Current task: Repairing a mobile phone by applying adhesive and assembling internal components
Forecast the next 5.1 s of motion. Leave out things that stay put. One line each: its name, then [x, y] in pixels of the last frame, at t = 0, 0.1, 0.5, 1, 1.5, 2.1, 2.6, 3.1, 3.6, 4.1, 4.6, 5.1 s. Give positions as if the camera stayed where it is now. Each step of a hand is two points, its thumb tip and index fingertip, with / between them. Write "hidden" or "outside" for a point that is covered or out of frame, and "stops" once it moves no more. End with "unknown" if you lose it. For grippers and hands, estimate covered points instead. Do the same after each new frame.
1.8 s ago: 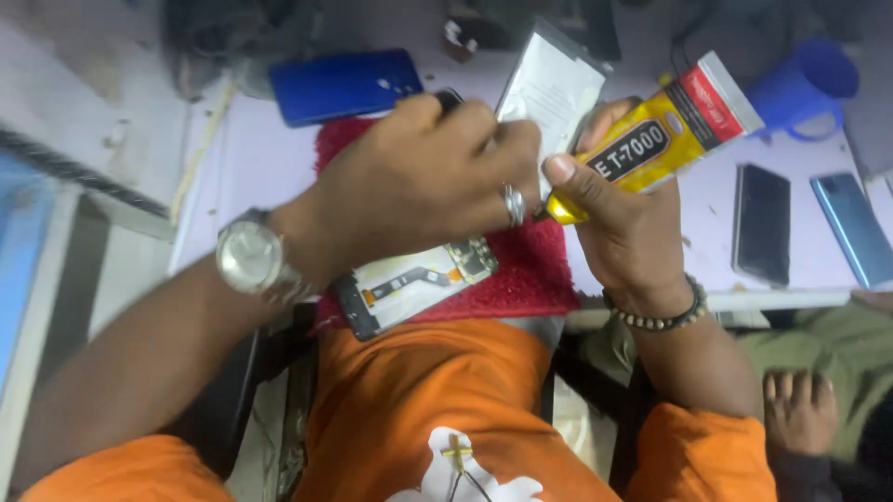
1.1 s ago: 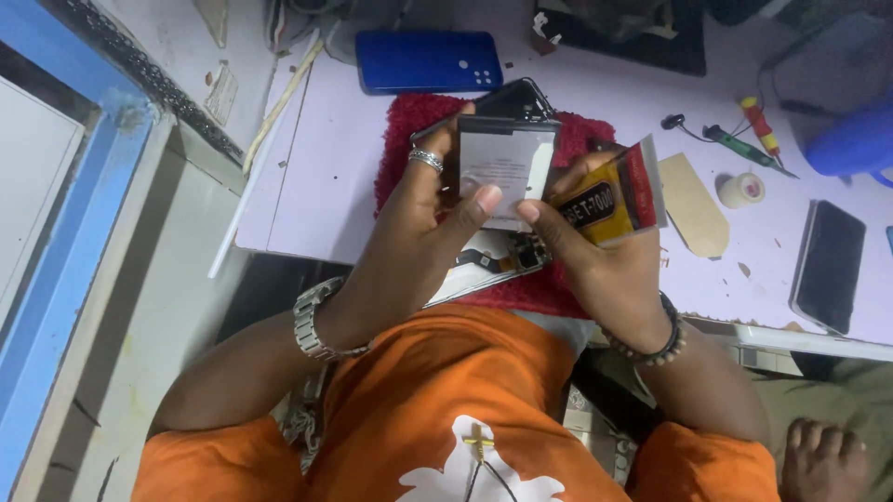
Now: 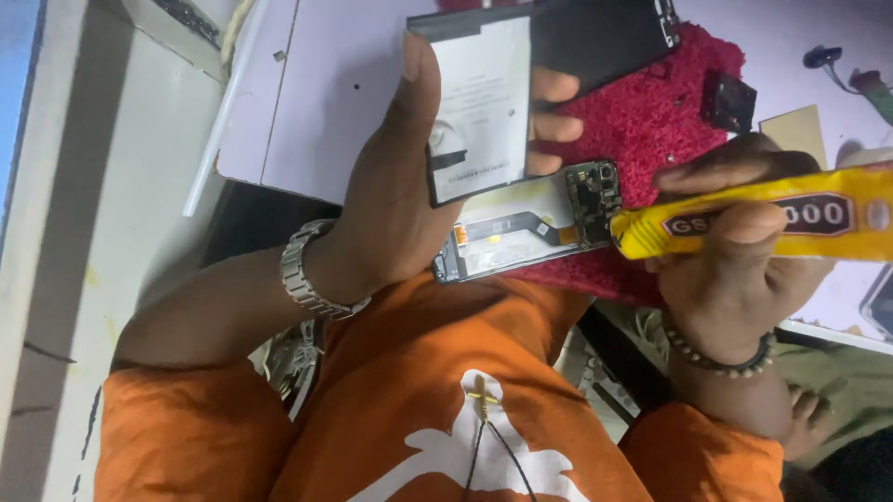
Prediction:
yellow T-7000 glue tube: [760, 218] [754, 223] [720, 264] [744, 267] [885, 187] [879, 203] [725, 287] [746, 271] [743, 272] [731, 275] [835, 177] [847, 122]
white-labelled phone battery: [479, 105] [496, 129] [544, 187] [559, 216] [547, 194] [530, 194] [543, 244] [553, 269] [551, 272] [550, 268] [546, 257] [544, 252]
left hand: [412, 63]/[557, 78] [416, 80]/[587, 100] [462, 123]/[564, 116] [500, 148]/[608, 142] [550, 185]/[550, 85] [588, 247]/[534, 155] [474, 165]/[560, 184] [507, 193]/[632, 220] [506, 196]/[637, 220] [497, 190]/[636, 213] [486, 174]/[641, 207] [470, 172]/[638, 179]
right hand: [760, 222]/[733, 170] [723, 245]/[690, 189] [626, 264]/[614, 232] [664, 243]/[644, 220] [873, 180]/[798, 164] [814, 218]/[762, 186] [628, 254]/[654, 236] [646, 210]/[676, 206] [647, 200]/[683, 206] [668, 253]/[692, 212] [858, 175]/[847, 101] [822, 138]/[826, 105]

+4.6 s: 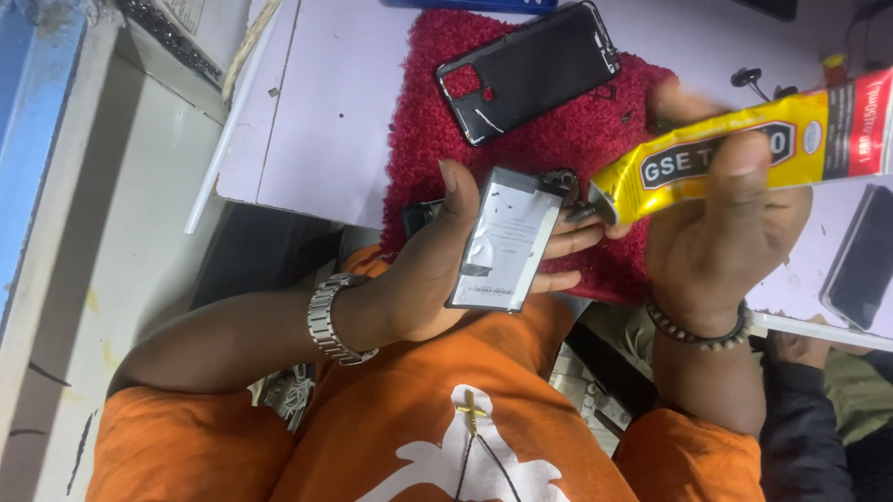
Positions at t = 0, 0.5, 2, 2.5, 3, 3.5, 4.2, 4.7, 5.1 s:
yellow T-7000 glue tube: [733, 152] [731, 106] [600, 197] [604, 200] [558, 233] [535, 253] [507, 277] [533, 251] [552, 230]
white-labelled phone battery: [507, 241] [500, 232] [492, 209] [486, 204] [478, 192] [468, 186] [480, 191] [492, 206] [501, 215]
left hand: [443, 164]/[589, 197] [427, 159]/[579, 169] [434, 142]/[562, 144] [425, 134]/[563, 142] [404, 119]/[549, 122] [385, 116]/[541, 109] [407, 125]/[552, 117] [437, 142]/[574, 149] [451, 143]/[541, 137]
right hand: [744, 146]/[734, 92] [712, 119]/[716, 96] [642, 216]/[612, 182] [648, 223]/[610, 183] [622, 238]/[569, 210] [547, 237]/[547, 240] [531, 293]/[515, 263] [588, 250]/[550, 239] [582, 202]/[573, 217]

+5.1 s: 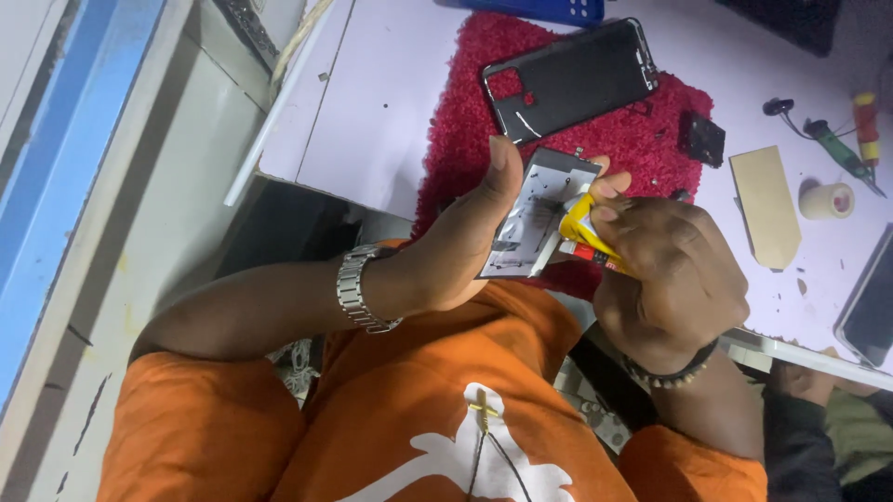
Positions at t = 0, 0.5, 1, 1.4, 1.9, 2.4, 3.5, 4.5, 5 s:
yellow T-7000 glue tube: [586, 233] [692, 173] [694, 98] [697, 96] [700, 84] stops
white-labelled phone battery: [536, 215] [506, 168] [414, 109] [494, 169] [511, 190] [509, 181] [521, 188] [585, 214] [540, 218]
opened phone with exposed circuit board: [554, 210] [554, 210] [554, 210] [554, 210] [556, 192] [546, 194] [547, 203] [541, 199] [489, 213]
left hand: [497, 140]/[580, 143] [428, 92]/[577, 90] [365, 81]/[455, 48] [504, 237]/[509, 100] [537, 270]/[529, 120] [534, 266]/[521, 110] [564, 250]/[524, 101] [599, 214]/[617, 199] [516, 301]/[455, 96]
right hand: [620, 208]/[609, 222] [679, 193]/[702, 148] [724, 100]/[731, 70] [753, 85]/[753, 87] [620, 190]/[602, 178] [585, 196]/[572, 183] [542, 261]/[557, 250] [600, 300]/[617, 169] [592, 268]/[573, 170]

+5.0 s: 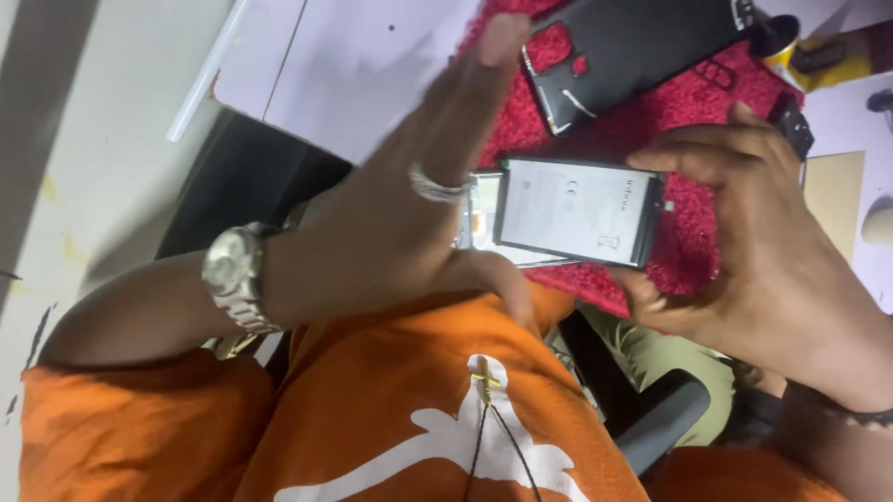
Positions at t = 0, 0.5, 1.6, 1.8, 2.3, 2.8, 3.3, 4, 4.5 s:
white-labelled phone battery: [578, 212] [563, 225] [538, 221] [561, 212] stops
opened phone with exposed circuit board: [523, 220] [528, 218] [548, 217] [563, 214] [571, 213] [564, 211] stops
left hand: [534, 329]/[508, 43] [456, 305]/[440, 156] [446, 319]/[474, 166] [461, 358]/[523, 214] [499, 340]/[563, 242] [538, 263]/[552, 251] [534, 245]/[538, 241] [524, 266]/[551, 236] [519, 253]/[544, 238]
right hand: [628, 286]/[636, 161] [615, 296]/[629, 187] [571, 267]/[565, 224] [632, 260]/[633, 215] [703, 267]/[676, 253] [570, 274]/[595, 263] [566, 279]/[562, 272] [562, 268]/[566, 274] [569, 270]/[567, 267]

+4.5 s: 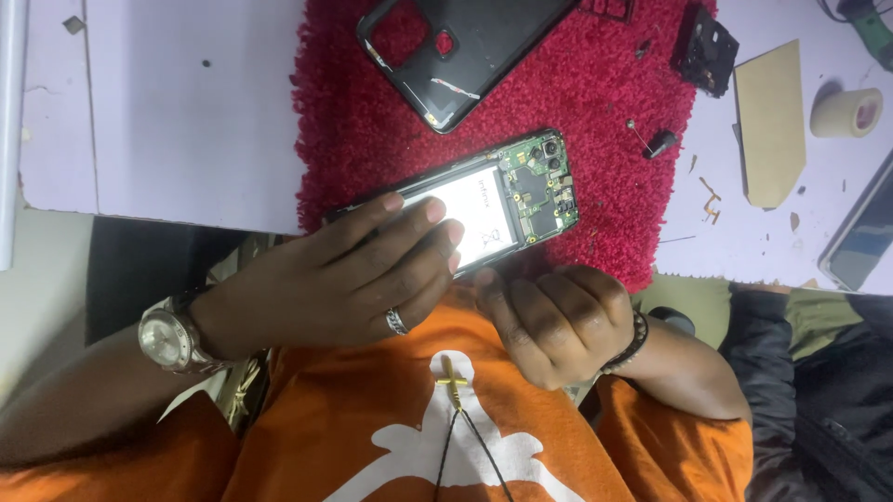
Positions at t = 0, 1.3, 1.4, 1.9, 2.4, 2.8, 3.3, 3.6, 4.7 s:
white-labelled phone battery: [463, 220] [468, 213] [468, 212] [450, 213] [447, 210] [445, 208] [445, 210] [442, 216] [443, 220]
opened phone with exposed circuit board: [467, 215] [466, 209] [465, 208] [452, 209] [450, 208] [450, 208] [448, 209] [448, 214] [449, 216]
left hand: [431, 273]/[452, 251] [460, 268]/[479, 258] [463, 273]/[478, 260] [496, 267]/[467, 270] [488, 286]/[483, 266] [495, 288]/[491, 272] [505, 272]/[487, 283] [511, 275]/[493, 251] [512, 282]/[483, 279]
right hand: [492, 275]/[488, 274] [555, 236]/[551, 231] [555, 235]/[545, 226] [545, 239]/[537, 221] [538, 234]/[535, 218] [535, 239]/[546, 228] [546, 245]/[550, 237] [556, 249]/[540, 233] [555, 227]/[567, 241]

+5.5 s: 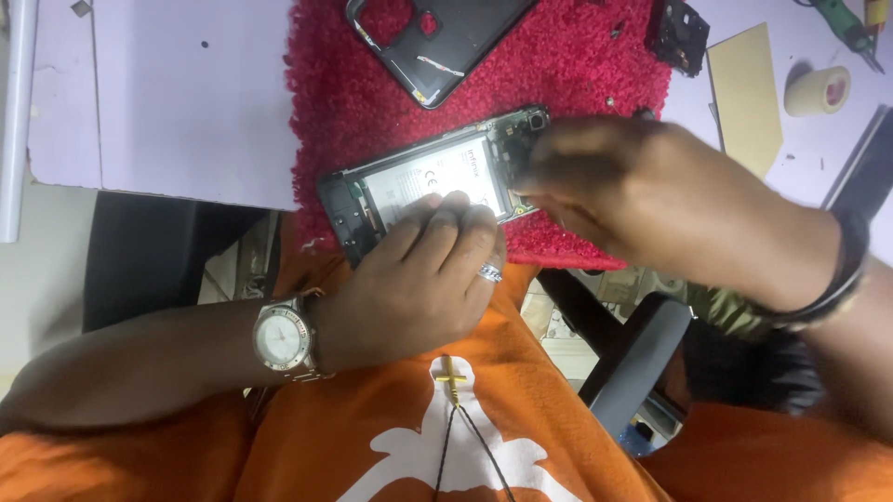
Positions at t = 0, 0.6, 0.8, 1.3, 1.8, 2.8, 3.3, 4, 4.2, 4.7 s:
left hand: [503, 236]/[478, 235] [479, 244]/[474, 238] [484, 252]/[479, 230] [507, 234]/[481, 251] [417, 246]/[398, 217] [409, 242]/[397, 247] [406, 241]/[403, 252] [429, 236]/[443, 231] [427, 235]/[450, 226] [437, 250]/[450, 227]
right hand: [533, 214]/[520, 192] [546, 223]/[543, 214] [540, 233]/[533, 210] [526, 245]/[536, 208] [517, 241]/[523, 228] [498, 232]/[493, 221] [508, 239]/[514, 238] [512, 228]/[503, 221] [494, 204]/[503, 212] [476, 247]/[473, 240]

